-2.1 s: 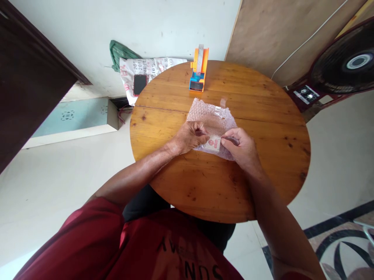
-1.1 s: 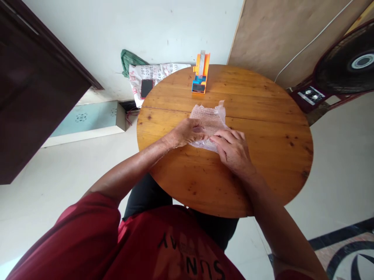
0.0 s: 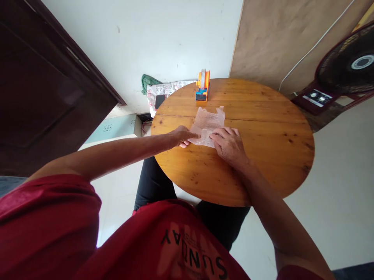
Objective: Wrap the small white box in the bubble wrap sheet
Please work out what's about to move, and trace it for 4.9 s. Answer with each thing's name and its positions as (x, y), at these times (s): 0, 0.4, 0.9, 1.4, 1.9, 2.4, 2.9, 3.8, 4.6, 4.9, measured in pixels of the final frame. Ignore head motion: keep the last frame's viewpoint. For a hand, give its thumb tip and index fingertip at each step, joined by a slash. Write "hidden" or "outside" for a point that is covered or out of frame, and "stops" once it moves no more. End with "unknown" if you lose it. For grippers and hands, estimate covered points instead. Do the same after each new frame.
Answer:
pinkish bubble wrap sheet: (207, 128) (209, 127) (210, 127) (213, 126) (214, 126) (213, 124) (217, 127) (215, 127) (219, 128) (219, 128)
left hand: (206, 139)/(193, 137) (202, 140)/(199, 138) (205, 134)/(204, 135) (208, 132)/(208, 131) (209, 136)/(212, 137) (212, 139)/(213, 141) (213, 141)/(215, 141) (213, 142)/(216, 140) stops
right hand: (212, 138)/(210, 139) (213, 138)/(209, 139) (215, 139)/(206, 136) (215, 138)/(208, 134) (217, 139)/(213, 126) (216, 140)/(214, 127) (223, 135)/(222, 127) (220, 141)/(221, 132) (226, 138)/(233, 144) (224, 138)/(231, 141)

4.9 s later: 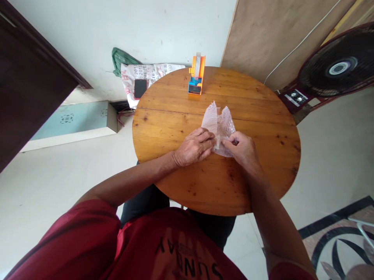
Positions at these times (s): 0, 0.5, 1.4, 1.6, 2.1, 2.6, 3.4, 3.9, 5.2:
pinkish bubble wrap sheet: (219, 131) (219, 130) (219, 128) (218, 128) (216, 126) (213, 125) (212, 124) (210, 123) (212, 121)
left hand: (214, 148)/(218, 145) (213, 148)/(218, 145) (214, 149)/(221, 145) (214, 148)/(220, 143) (215, 146)/(212, 146) (212, 147)/(215, 149) (213, 147)/(219, 144) (218, 146)/(215, 148) (218, 142)/(213, 143)
right hand: (223, 141)/(230, 145) (223, 139)/(228, 139) (223, 136)/(227, 135) (222, 134)/(225, 133) (217, 132)/(223, 123) (214, 134)/(216, 123) (218, 137)/(211, 118) (217, 136)/(207, 119) (219, 132)/(216, 118)

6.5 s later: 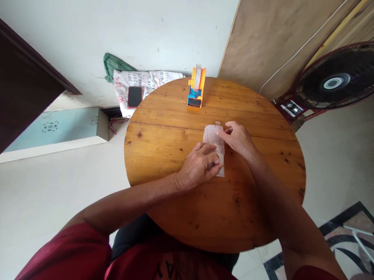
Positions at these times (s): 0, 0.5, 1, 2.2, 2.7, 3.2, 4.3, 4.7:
pinkish bubble wrap sheet: (214, 142) (215, 144) (216, 143) (222, 150) (222, 157) (219, 165) (215, 170) (214, 173)
left hand: (221, 163)/(215, 165) (220, 163)/(215, 165) (221, 163)/(215, 164) (217, 163)/(214, 163) (216, 165)/(214, 165) (212, 168)/(214, 164) (208, 169)/(209, 162) (204, 170)/(216, 162)
right hand: (216, 132)/(222, 127) (213, 133)/(215, 133) (215, 131)/(219, 131) (228, 150)/(232, 149) (227, 161)/(231, 159) (222, 169)/(224, 170) (220, 176)/(218, 179) (221, 180)/(214, 180)

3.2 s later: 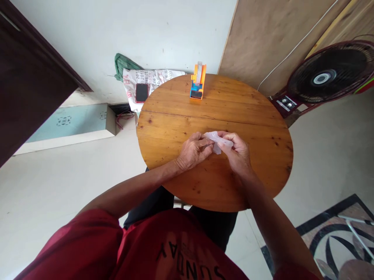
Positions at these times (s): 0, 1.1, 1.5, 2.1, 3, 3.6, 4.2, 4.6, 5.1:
pinkish bubble wrap sheet: (217, 142) (214, 147) (213, 149) (210, 149) (213, 134) (212, 136) (213, 136) (214, 138) (216, 142)
left hand: (212, 146)/(214, 144) (208, 149)/(209, 143) (204, 149)/(215, 142) (207, 152)/(218, 145) unknown
right hand: (219, 142)/(221, 144) (218, 150)/(216, 152) (219, 154)/(213, 154) (217, 161)/(208, 153) (217, 139)/(220, 123) (218, 136)/(220, 125) (225, 133)/(226, 124) (227, 133)/(227, 125) (227, 131)/(225, 131)

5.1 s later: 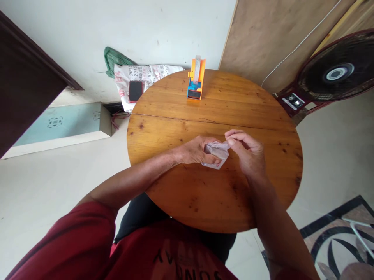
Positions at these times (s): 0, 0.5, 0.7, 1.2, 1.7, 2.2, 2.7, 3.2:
pinkish bubble wrap sheet: (216, 154) (212, 152) (210, 149) (210, 151) (209, 143) (212, 147) stops
small white box with red print: (215, 159) (212, 156) (210, 152) (211, 152) (211, 143) (214, 147) stops
left hand: (222, 164)/(223, 153) (223, 159)/(220, 149) (220, 154)/(219, 143) (220, 142)/(221, 142) unknown
right hand: (228, 140)/(227, 141) (223, 147)/(219, 148) (220, 148)/(216, 147) (219, 151)/(213, 147) (218, 156)/(215, 146) (211, 155)/(222, 134) (212, 152)/(219, 137) (212, 154)/(220, 134)

